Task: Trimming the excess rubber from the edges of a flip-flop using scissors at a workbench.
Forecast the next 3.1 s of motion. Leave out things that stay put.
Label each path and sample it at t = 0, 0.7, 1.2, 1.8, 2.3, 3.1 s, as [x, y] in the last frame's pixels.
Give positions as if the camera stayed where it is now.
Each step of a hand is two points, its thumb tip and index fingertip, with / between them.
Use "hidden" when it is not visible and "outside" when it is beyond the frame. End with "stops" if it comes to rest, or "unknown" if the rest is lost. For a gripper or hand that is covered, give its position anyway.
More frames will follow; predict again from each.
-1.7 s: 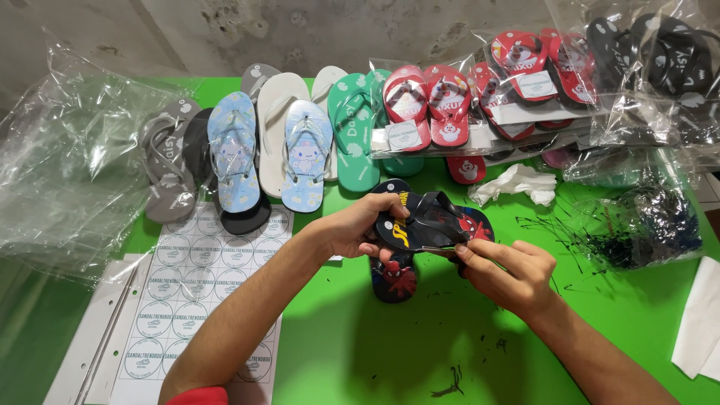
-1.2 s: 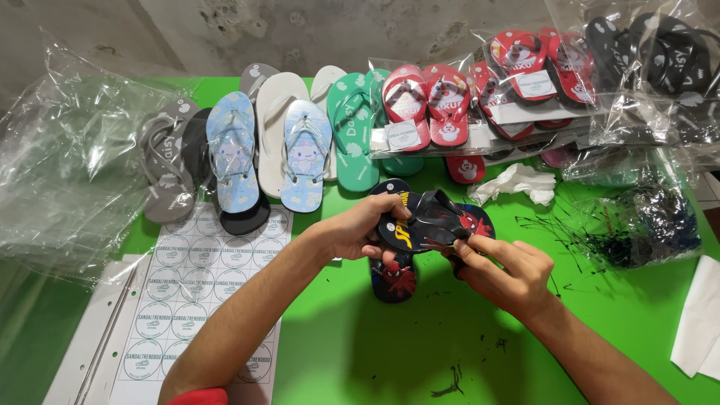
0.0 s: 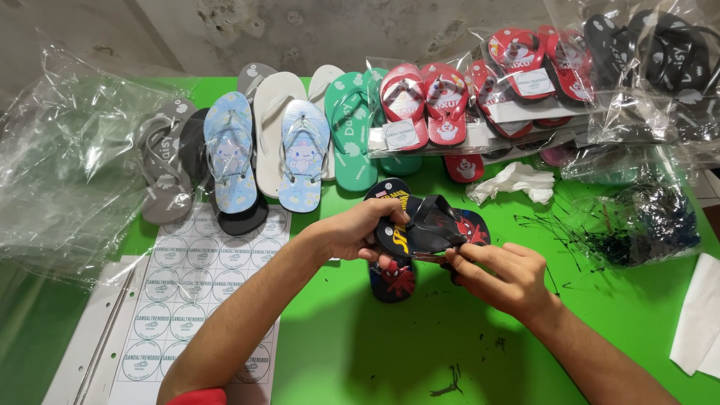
black Spider-Man flip-flop: [431, 231] [429, 230] [422, 222] [429, 227] [438, 240] [452, 229]
black-handled scissors: [448, 261] [442, 267] [463, 277] [488, 266] [492, 275] hidden
left hand: [410, 216]/[405, 235] [406, 218]/[401, 233] [406, 220]/[393, 238] [411, 252]/[401, 250] [409, 253]/[397, 252] [401, 218]/[399, 225]
right hand: [460, 266]/[452, 261] [458, 268]/[449, 266] [480, 283]/[483, 280] [495, 287]/[498, 279] [509, 259]/[505, 260] [458, 276]/[478, 239]

